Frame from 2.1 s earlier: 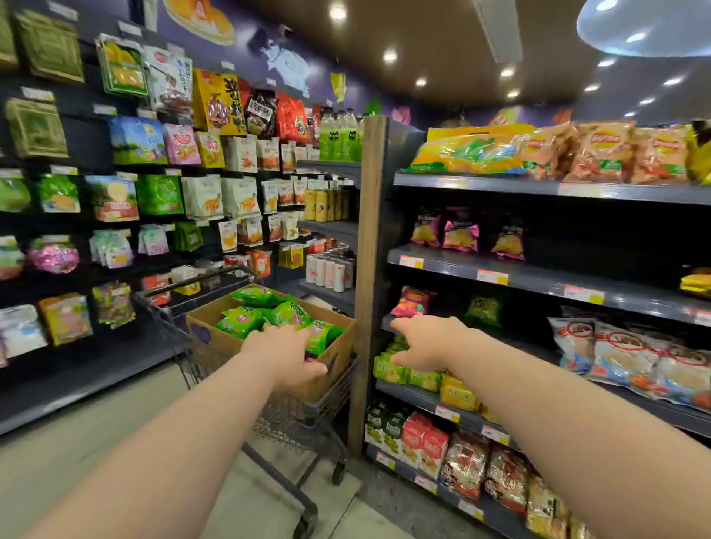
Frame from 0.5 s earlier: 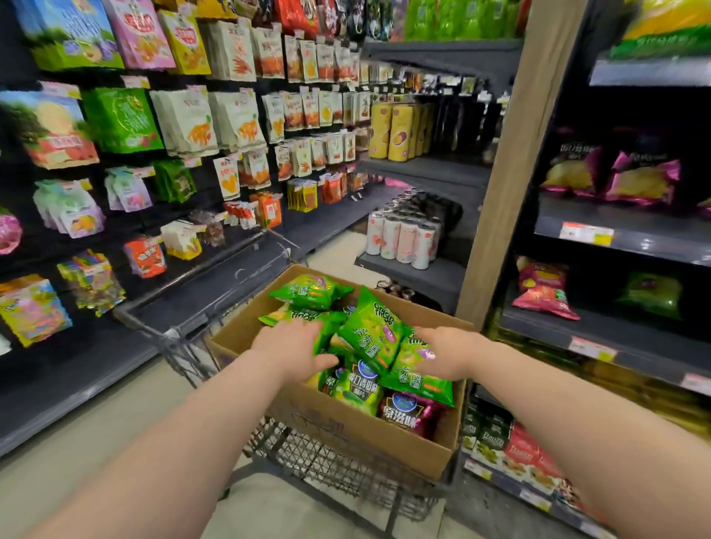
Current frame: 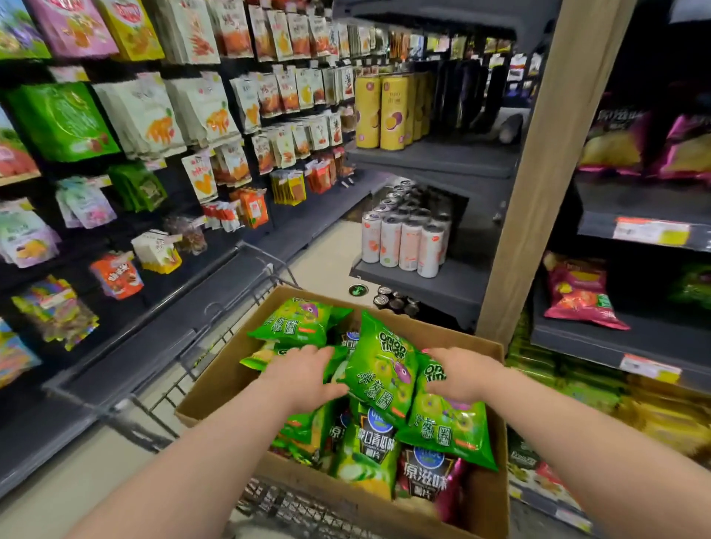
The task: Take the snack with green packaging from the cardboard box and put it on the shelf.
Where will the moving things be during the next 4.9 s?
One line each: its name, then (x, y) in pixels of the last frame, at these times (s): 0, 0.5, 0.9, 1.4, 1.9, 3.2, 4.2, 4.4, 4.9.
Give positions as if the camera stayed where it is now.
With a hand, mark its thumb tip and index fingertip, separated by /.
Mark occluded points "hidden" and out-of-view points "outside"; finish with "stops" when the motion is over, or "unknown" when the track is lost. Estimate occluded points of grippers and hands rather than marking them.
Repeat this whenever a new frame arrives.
green onion rings bag: (382, 368) (382, 369) (383, 378) (388, 368) (443, 340) outside (689, 325) (685, 316) (676, 301)
green onion rings bag: (447, 413) (449, 409) (452, 415) (453, 401) (525, 383) outside outside outside outside
left hand: (347, 384)/(330, 340) (381, 365)/(359, 325) (387, 357)/(355, 335) (388, 349)/(379, 340) (438, 325)/(434, 310) outside outside/(698, 301) outside/(699, 298) (706, 298)/(689, 286)
right hand: (423, 385)/(427, 350) (445, 388)/(471, 365) (451, 393)/(486, 402) (445, 375)/(489, 392) (522, 366)/(563, 381) outside outside outside outside

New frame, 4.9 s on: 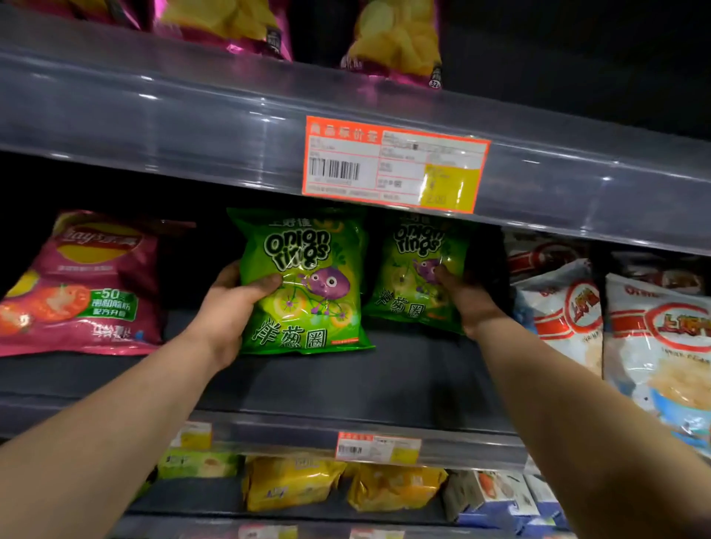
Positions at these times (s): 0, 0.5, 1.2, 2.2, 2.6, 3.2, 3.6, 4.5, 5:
green onion rings bag: (303, 281) (321, 281) (322, 280) stops
left hand: (279, 279)/(269, 259) (299, 275)/(289, 253) (302, 266)/(287, 251) (122, 409)/(99, 281) unknown
right hand: (435, 267)/(428, 270) (424, 264)/(446, 256) (332, 293)/(354, 280) (205, 432)/(259, 317) unknown

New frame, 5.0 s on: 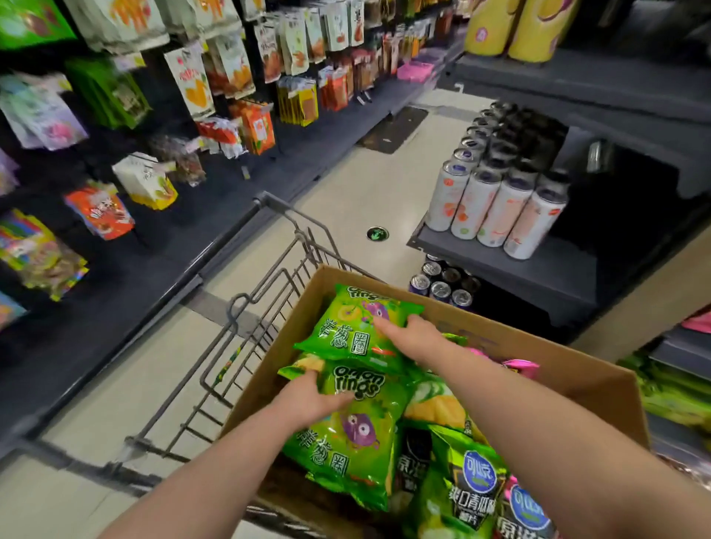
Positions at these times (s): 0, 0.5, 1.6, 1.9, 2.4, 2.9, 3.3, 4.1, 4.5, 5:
green onion rings bag: (353, 428) (352, 432) outside outside outside outside outside outside outside outside
green onion rings bag: (361, 328) (362, 329) outside hidden hidden outside outside outside outside outside
left hand: (354, 394)/(318, 374) (351, 409)/(333, 388) outside outside outside outside outside outside outside outside
right hand: (370, 317)/(405, 320) (368, 331)/(391, 324) outside unknown

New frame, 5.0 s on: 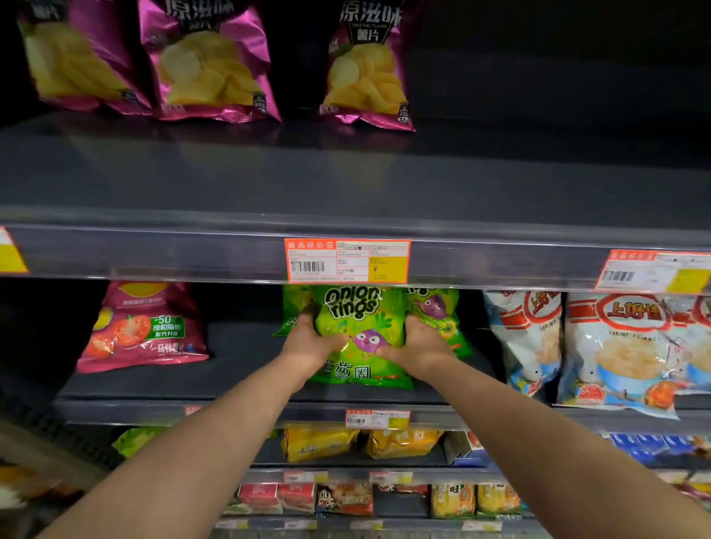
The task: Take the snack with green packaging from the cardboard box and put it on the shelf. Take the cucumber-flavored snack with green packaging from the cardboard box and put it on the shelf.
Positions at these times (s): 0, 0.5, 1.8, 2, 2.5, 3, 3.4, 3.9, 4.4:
left hand: (347, 337)/(324, 311) (337, 329)/(304, 307) unknown
right hand: (371, 347)/(396, 329) (389, 330)/(415, 308) unknown

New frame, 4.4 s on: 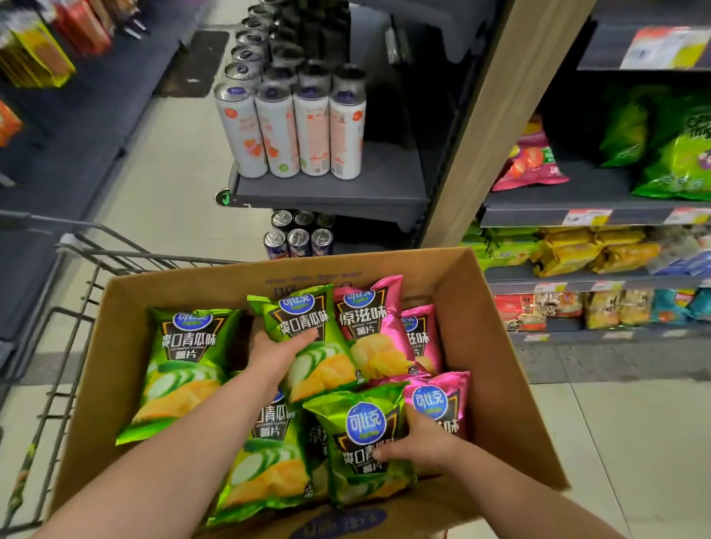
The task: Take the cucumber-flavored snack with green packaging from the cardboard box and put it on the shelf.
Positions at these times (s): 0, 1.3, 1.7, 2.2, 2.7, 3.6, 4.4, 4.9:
green cucumber chips bag: (309, 342) outside outside outside outside outside outside outside
green cucumber chips bag: (364, 445) outside outside outside outside outside outside outside
left hand: (318, 331)/(284, 326) outside outside outside outside outside outside outside
right hand: (371, 457)/(383, 416) outside outside outside outside outside outside outside

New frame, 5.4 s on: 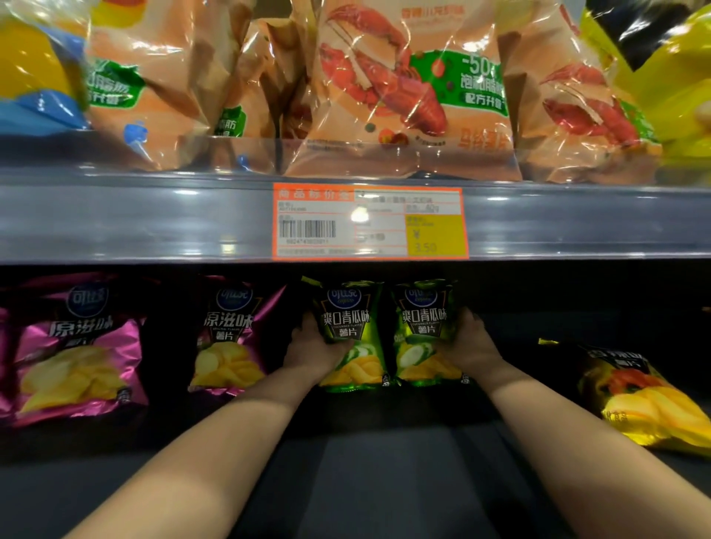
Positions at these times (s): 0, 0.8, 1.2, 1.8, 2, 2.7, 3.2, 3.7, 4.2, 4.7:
green cucumber chips bag: (349, 333) (385, 361) (385, 361) hidden hidden hidden hidden hidden hidden hidden
green cucumber chips bag: (429, 332) (468, 351) (468, 351) hidden hidden hidden hidden hidden hidden hidden
left hand: (351, 340)/(310, 310) (389, 470)/(331, 382) outside unknown
right hand: (428, 341)/(454, 310) (444, 430)/(436, 362) outside/(269, 517) unknown

